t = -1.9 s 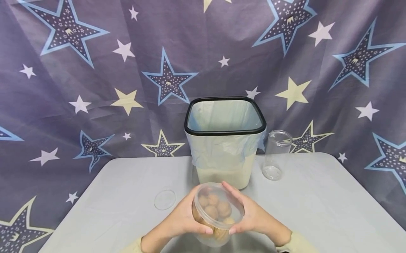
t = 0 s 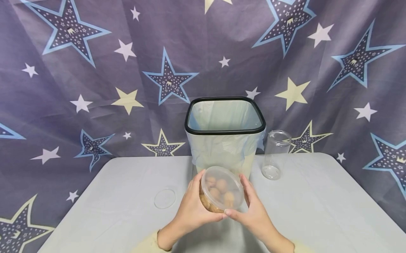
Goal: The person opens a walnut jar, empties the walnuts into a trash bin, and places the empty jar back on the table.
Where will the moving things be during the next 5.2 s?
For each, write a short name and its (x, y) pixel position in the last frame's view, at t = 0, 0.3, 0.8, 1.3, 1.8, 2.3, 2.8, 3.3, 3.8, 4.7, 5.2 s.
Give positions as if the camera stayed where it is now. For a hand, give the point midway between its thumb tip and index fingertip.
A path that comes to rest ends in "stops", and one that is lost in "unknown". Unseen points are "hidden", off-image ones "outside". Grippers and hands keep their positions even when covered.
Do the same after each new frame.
clear plastic walnut jar: (219, 193) (220, 195) (220, 196) (220, 198) (220, 204) (220, 209) (220, 214) (222, 220) (219, 210) (217, 200) (218, 201)
large translucent round lid: (223, 188) (224, 189) (223, 190) (224, 193) (224, 198) (224, 201) (225, 205) (227, 210) (223, 201) (221, 193) (221, 195)
bunch of walnuts: (218, 194) (217, 195) (217, 197) (217, 199) (217, 205) (217, 208) (218, 213) (221, 219) (216, 210) (215, 199) (215, 200)
left hand: (212, 190) (211, 191) (212, 192) (213, 195) (213, 199) (213, 201) (212, 205) (213, 209) (211, 201) (210, 195) (211, 196)
right hand: (229, 189) (228, 191) (228, 192) (230, 194) (230, 197) (231, 199) (232, 201) (236, 204) (234, 193) (226, 196) (226, 196)

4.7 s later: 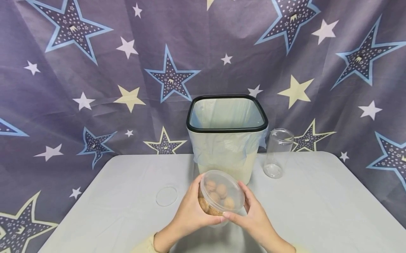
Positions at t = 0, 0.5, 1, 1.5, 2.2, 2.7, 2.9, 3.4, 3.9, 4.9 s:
clear plastic walnut jar: (219, 198) (219, 199) (221, 205) (220, 210) (220, 205) (216, 196) (217, 197) (217, 197) (218, 198) (219, 208)
large translucent round lid: (223, 191) (223, 193) (224, 196) (224, 200) (223, 195) (220, 188) (220, 189) (221, 190) (221, 191) (223, 199)
bunch of walnuts: (216, 197) (217, 199) (218, 203) (218, 208) (218, 204) (215, 196) (215, 196) (215, 197) (215, 198) (217, 206)
left hand: (212, 193) (213, 194) (213, 197) (212, 201) (212, 197) (210, 191) (210, 191) (210, 192) (210, 193) (211, 200)

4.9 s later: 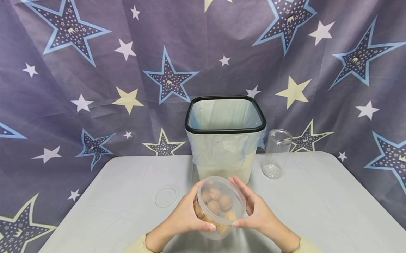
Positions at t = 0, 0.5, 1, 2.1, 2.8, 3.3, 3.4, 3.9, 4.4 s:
clear plastic walnut jar: (218, 209) (219, 212) (217, 206) (216, 198) (216, 200) (216, 202) (217, 203) (218, 208) (219, 210)
large translucent round lid: (222, 200) (223, 203) (220, 196) (220, 191) (220, 192) (220, 194) (221, 195) (222, 200) (223, 201)
bunch of walnuts: (216, 207) (216, 211) (214, 204) (213, 198) (213, 199) (214, 201) (214, 202) (215, 206) (216, 208)
left hand: (210, 201) (209, 202) (208, 197) (209, 193) (209, 195) (209, 195) (209, 196) (209, 200) (209, 200)

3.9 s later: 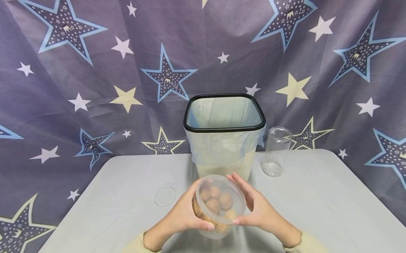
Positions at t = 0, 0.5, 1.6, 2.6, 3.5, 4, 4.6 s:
clear plastic walnut jar: (217, 207) (218, 209) (213, 194) (214, 197) (215, 204) stops
large translucent round lid: (221, 199) (222, 200) (217, 186) (218, 190) (218, 194) stops
bunch of walnuts: (214, 206) (215, 208) (211, 193) (212, 196) (213, 202) (212, 204) (212, 206)
left hand: (208, 200) (209, 200) (206, 190) (208, 192) (207, 195) stops

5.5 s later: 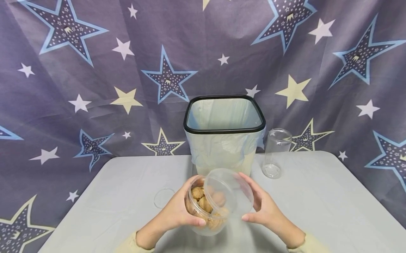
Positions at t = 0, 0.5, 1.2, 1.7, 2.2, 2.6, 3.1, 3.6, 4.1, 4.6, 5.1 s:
clear plastic walnut jar: (209, 205) (204, 205) (194, 203) (190, 201) (190, 201) (191, 200) (193, 198) (197, 194) (191, 180) (185, 166) (181, 147)
large translucent round lid: (229, 193) (237, 195) (245, 197) (244, 198) (242, 205) (244, 209) (243, 211) (241, 212) stops
bunch of walnuts: (207, 204) (202, 203) (193, 201) (190, 200) (189, 199) (190, 199) (192, 196) (196, 193) (190, 180) (184, 167) (180, 150)
left hand: (200, 196) (195, 196) (185, 196) (182, 195) (181, 194) (182, 193) (183, 191) (186, 187) (181, 175) (176, 159) (172, 140)
right hand: (236, 192) (244, 194) (251, 196) (250, 197) (247, 202) (248, 204) (248, 206) (245, 207) (251, 183) (259, 145) (261, 112)

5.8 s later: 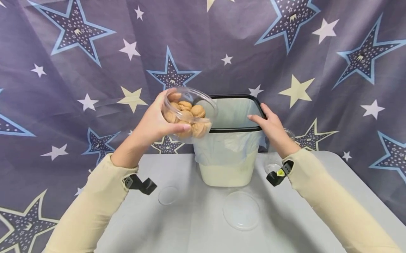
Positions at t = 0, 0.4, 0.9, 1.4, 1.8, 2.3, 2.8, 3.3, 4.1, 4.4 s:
clear plastic walnut jar: (189, 115) (194, 100) (199, 95) (204, 93) (206, 94) (209, 97) (212, 99) stops
bunch of walnuts: (187, 118) (191, 104) (196, 98) (201, 96) (203, 97) (206, 101) (210, 104) (210, 106) (213, 109) (212, 109)
left hand: (179, 107) (185, 93) (191, 91) (198, 91) (203, 94) (206, 97) (209, 100) stops

